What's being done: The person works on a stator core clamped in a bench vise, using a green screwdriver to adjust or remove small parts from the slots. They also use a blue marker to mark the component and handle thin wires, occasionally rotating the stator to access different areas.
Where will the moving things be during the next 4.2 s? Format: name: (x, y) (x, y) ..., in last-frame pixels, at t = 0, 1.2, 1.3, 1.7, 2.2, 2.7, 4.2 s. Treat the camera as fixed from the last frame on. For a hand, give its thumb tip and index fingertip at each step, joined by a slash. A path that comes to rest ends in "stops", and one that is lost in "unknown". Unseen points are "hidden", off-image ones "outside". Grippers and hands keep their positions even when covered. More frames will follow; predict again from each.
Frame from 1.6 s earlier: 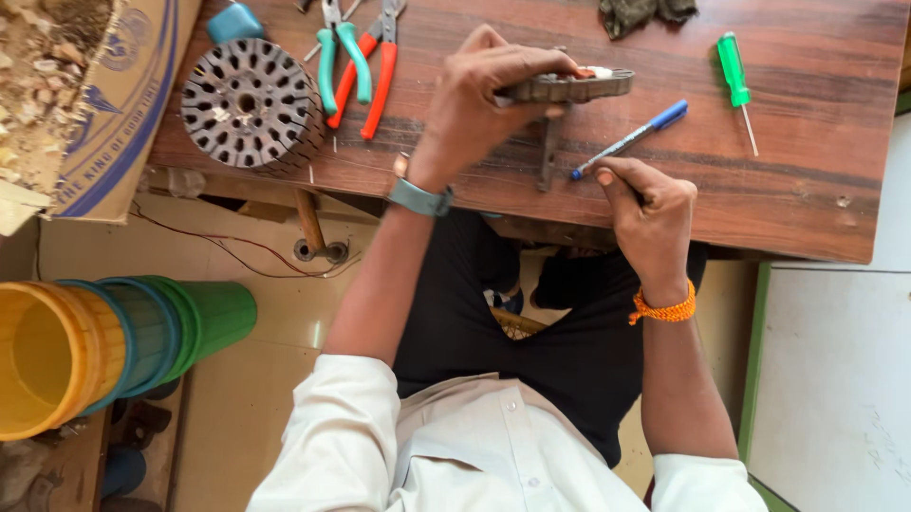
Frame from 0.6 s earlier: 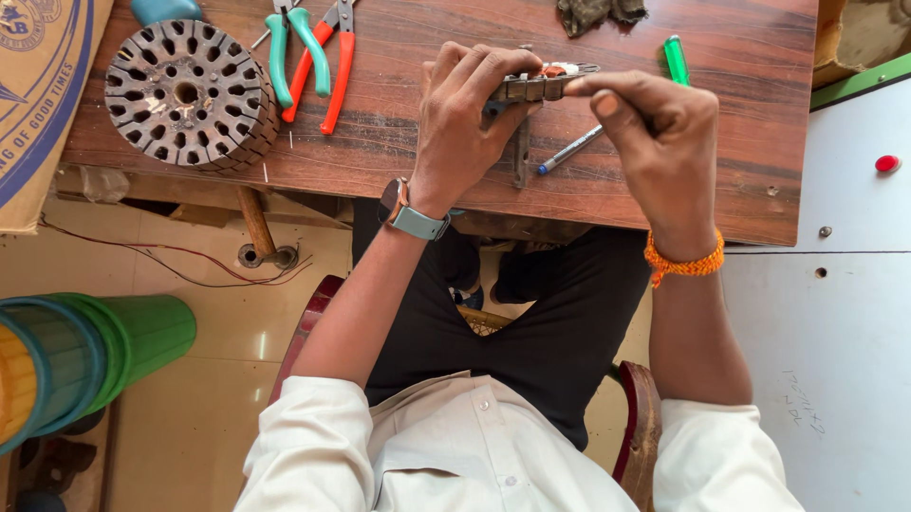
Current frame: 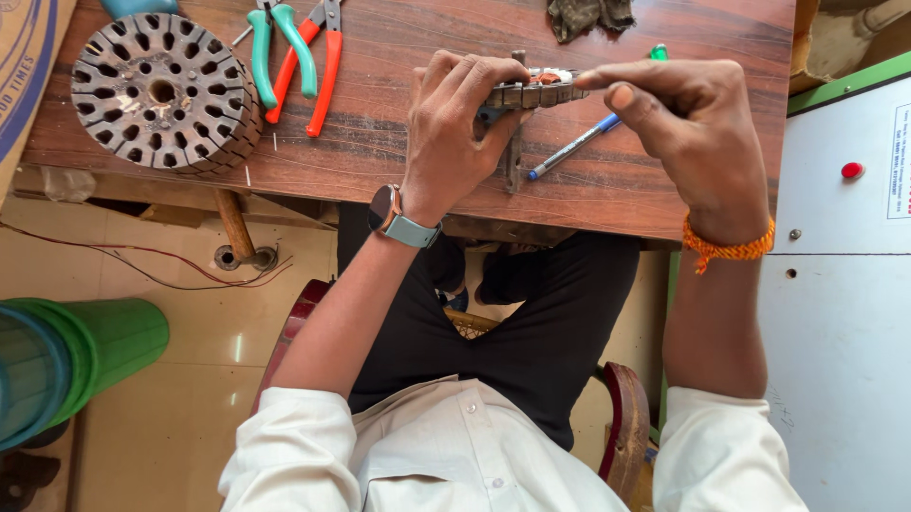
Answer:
left hand: (525, 112)/(523, 75) (537, 54)/outside (535, 60)/outside (536, 65)/outside (541, 66)/outside (552, 113)/(543, 44) (539, 49)/outside
right hand: (610, 90)/(591, 80) (567, 31)/(552, 15) (571, 64)/(562, 56) (547, 143)/(545, 148) (537, 151)/(535, 148) (567, 183)/(564, 178) outside

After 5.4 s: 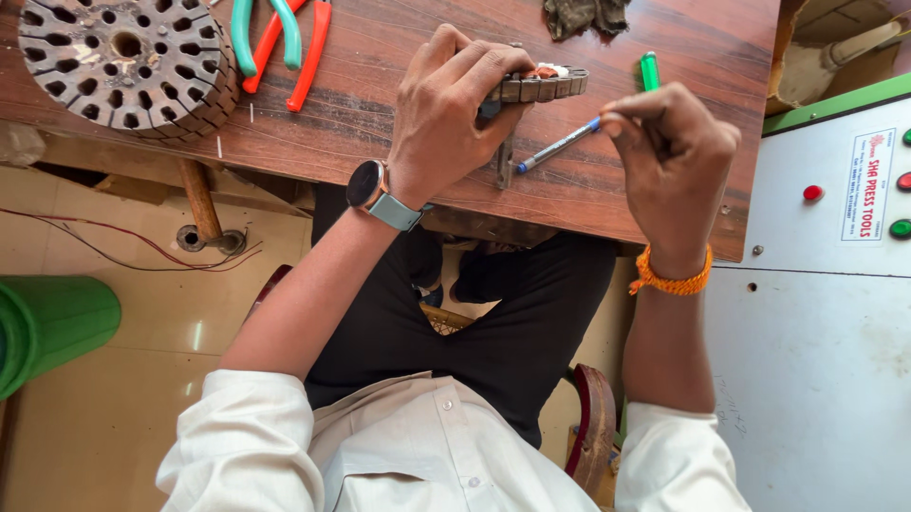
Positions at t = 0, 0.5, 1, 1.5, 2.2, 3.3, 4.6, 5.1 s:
left hand: (520, 103)/(525, 62) (523, 101)/(524, 61) (530, 100)/(523, 32) (532, 53)/outside (522, 80)/(530, 45) (532, 108)/(529, 51) (522, 103)/(521, 57) (538, 51)/outside
right hand: (610, 109)/(621, 118) (583, 47)/(593, 63) outside (528, 43)/(542, 44) (526, 117)/(534, 115) (532, 150)/(525, 147) outside (544, 29)/(555, 28)

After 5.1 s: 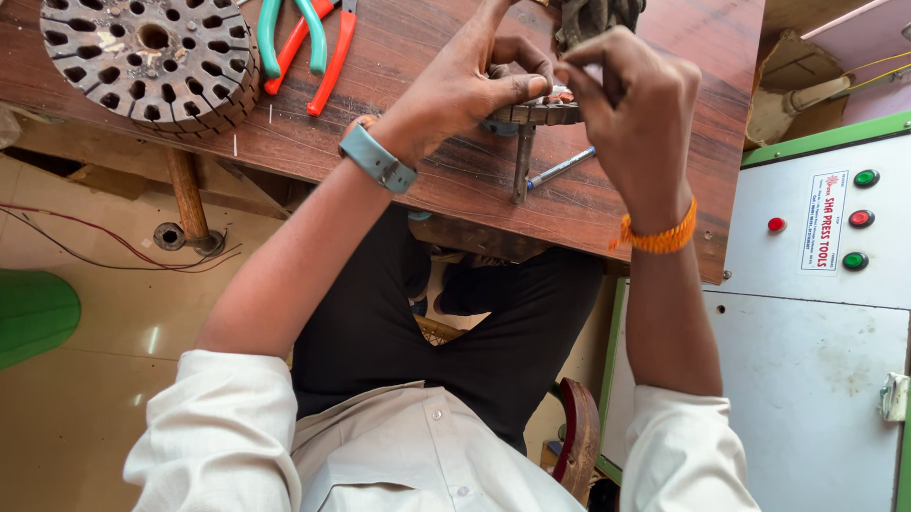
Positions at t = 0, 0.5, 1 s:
left hand: (553, 82)/outside (552, 94)/(584, 23) (562, 87)/outside
right hand: (561, 62)/(571, 63) (544, 127)/(551, 127) (549, 127)/(561, 132)

